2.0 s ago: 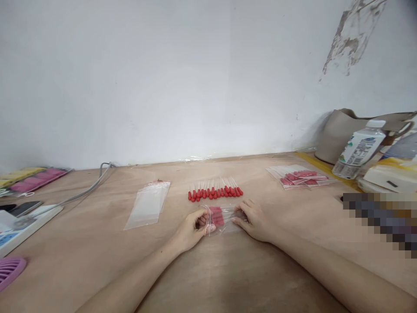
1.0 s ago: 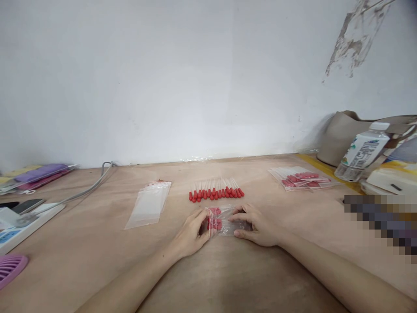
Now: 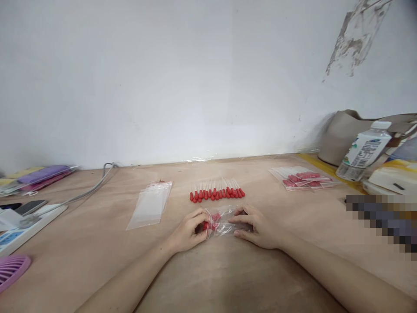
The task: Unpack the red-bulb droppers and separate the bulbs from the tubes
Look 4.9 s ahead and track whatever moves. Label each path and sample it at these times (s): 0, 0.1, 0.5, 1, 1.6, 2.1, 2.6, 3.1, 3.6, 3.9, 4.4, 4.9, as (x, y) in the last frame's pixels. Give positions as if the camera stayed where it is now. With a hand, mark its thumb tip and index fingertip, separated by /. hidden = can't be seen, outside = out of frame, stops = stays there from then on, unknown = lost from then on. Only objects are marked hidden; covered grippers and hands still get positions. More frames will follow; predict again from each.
bunch of red-bulb droppers: (212, 225) (211, 225) (208, 225) (204, 224) (194, 222) (171, 183) (206, 185) (198, 189) (197, 191) stops
bunch of red-bulb droppers: (220, 216) (220, 216) (220, 216) (220, 216) (220, 216) (220, 216) (220, 216) (220, 216) (220, 216) (220, 216) (220, 216) (212, 219)
left hand: (212, 230)/(213, 228) (211, 230)/(212, 227) (206, 229)/(210, 227) (202, 229)/(205, 225) (190, 226)/(190, 223) (169, 185)/(170, 182) (203, 187)/(208, 188) (190, 187)/(195, 187) (199, 195)/(197, 188) (198, 201)/(193, 187) (200, 219)/(204, 217) (207, 224)/(205, 221)
right hand: (237, 235)/(229, 222) (237, 235)/(229, 221) (237, 235)/(229, 221) (237, 234)/(229, 221) (238, 234)/(229, 221) (238, 234)/(230, 221) (238, 233)/(229, 221) (238, 234)/(229, 221) (238, 234)/(230, 221) (238, 234)/(230, 221) (238, 234)/(231, 212) (238, 238)/(229, 218)

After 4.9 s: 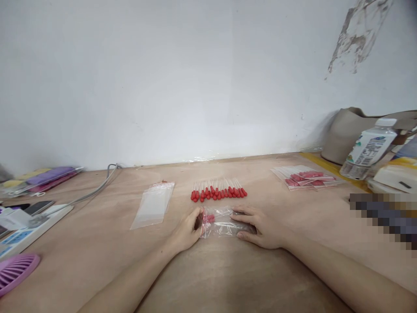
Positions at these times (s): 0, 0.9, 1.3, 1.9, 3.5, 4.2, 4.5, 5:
clear zip bag: (223, 222) (224, 223) (224, 223) (225, 223) (220, 228) (136, 220) (144, 208) (139, 210)
clear zip bag: hidden hidden hidden hidden (308, 177) (287, 160) (220, 203) (215, 223)
bunch of red-bulb droppers: (214, 217) (185, 181) (193, 183) (204, 185) (198, 190) hidden hidden hidden
left hand: (209, 223)/(207, 220) (182, 187)/(183, 183) unknown
right hand: (241, 237)/(231, 217) (241, 236)/(231, 217) (241, 236)/(231, 217) (240, 236)/(231, 217) (283, 180)/(280, 178) (293, 163)/(291, 163) (237, 210)/(233, 208) (237, 222)/(228, 215)

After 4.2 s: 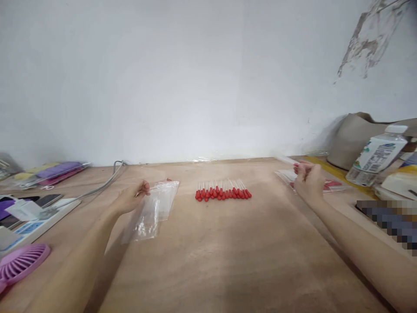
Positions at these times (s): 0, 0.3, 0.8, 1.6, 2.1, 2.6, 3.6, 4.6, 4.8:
clear zip bag: (143, 216) (150, 205) (146, 206) stops
clear zip bag: (293, 163) (226, 203) (220, 223) (216, 224) stops
left hand: (148, 191)/(149, 191) (157, 188)/(163, 185) (222, 230)/(228, 212) (229, 220)/(240, 220) (229, 220)/(239, 221) (229, 218)/(235, 222) (219, 214)/(225, 213) (219, 231)/(220, 212) (219, 231)/(220, 213)
right hand: (300, 166)/(298, 166) (243, 211)/(239, 208) (242, 222)/(233, 215) (239, 221)/(240, 224) (238, 222)/(238, 226) (237, 222)/(235, 224) (237, 211)/(234, 218) (226, 223)/(226, 217) (226, 221)/(224, 216)

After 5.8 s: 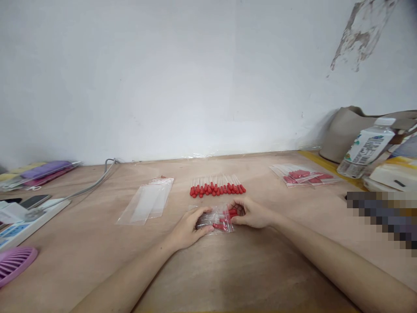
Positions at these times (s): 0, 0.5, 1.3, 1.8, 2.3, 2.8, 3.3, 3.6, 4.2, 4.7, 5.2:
bunch of red-bulb droppers: (227, 214) (243, 189) (223, 184) (231, 185) (233, 186) hidden hidden hidden hidden hidden hidden
bunch of red-bulb droppers: (216, 225) (216, 225) (216, 225) (216, 225) (216, 225) (218, 220) (225, 211) (244, 187) (227, 184) (231, 185) hidden
left hand: (213, 227)/(213, 211) (212, 228)/(213, 212) (213, 226)/(215, 214) (213, 226)/(215, 214) (213, 227)/(215, 212) (213, 224)/(215, 211) (213, 228)/(216, 210) (213, 230)/(214, 211) (218, 236)/(226, 219) (217, 234)/(224, 217) (202, 208)/(203, 205)
right hand: (231, 221)/(228, 213) (251, 183)/(247, 180) (222, 186)/(215, 181) (229, 186)/(226, 187) (225, 217)/(223, 220) (228, 227)/(226, 223) (232, 208)/(230, 206) (252, 181)/(252, 177) (226, 183)/(220, 182) (234, 210)/(227, 202) (232, 224)/(225, 220)

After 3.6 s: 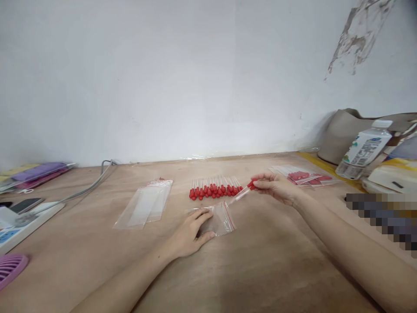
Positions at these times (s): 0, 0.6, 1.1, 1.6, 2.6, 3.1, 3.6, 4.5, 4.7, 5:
clear zip bag: (211, 221) (208, 220) (208, 219) (206, 228) (196, 217) (147, 201) stops
clear zip bag: hidden hidden hidden (301, 176) (296, 176) (215, 203) (215, 223) (212, 226) stops
bunch of red-bulb droppers: (246, 190) (228, 186) (231, 187) hidden hidden hidden hidden hidden hidden hidden
left hand: (214, 234)/(215, 214) (219, 240)/(227, 222) (218, 238)/(225, 220) (202, 211)/(203, 208) (187, 206)/(183, 209) (144, 199)/(137, 194) (222, 222)/(227, 218) (225, 218)/(234, 216) (227, 220)/(229, 222) (227, 222)/(223, 226)
right hand: (253, 183)/(253, 179) (226, 185)/(220, 184) (235, 213)/(228, 205) (233, 228)/(226, 224) (294, 176)/(292, 178) (233, 211)/(229, 214) (238, 212)/(237, 214) (234, 223)/(234, 226) (234, 222)/(233, 224) (233, 220)/(235, 226)

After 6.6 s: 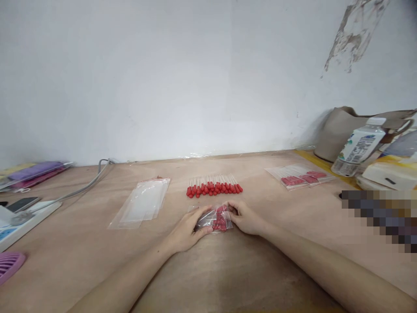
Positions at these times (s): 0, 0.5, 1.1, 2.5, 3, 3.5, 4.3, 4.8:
bunch of red-bulb droppers: (217, 214) (228, 212) (240, 201) (242, 183) (240, 183) stops
right hand: (223, 214)/(222, 215) (230, 207)/(232, 207) (249, 198)/(246, 197) (241, 183)/(239, 182) unknown

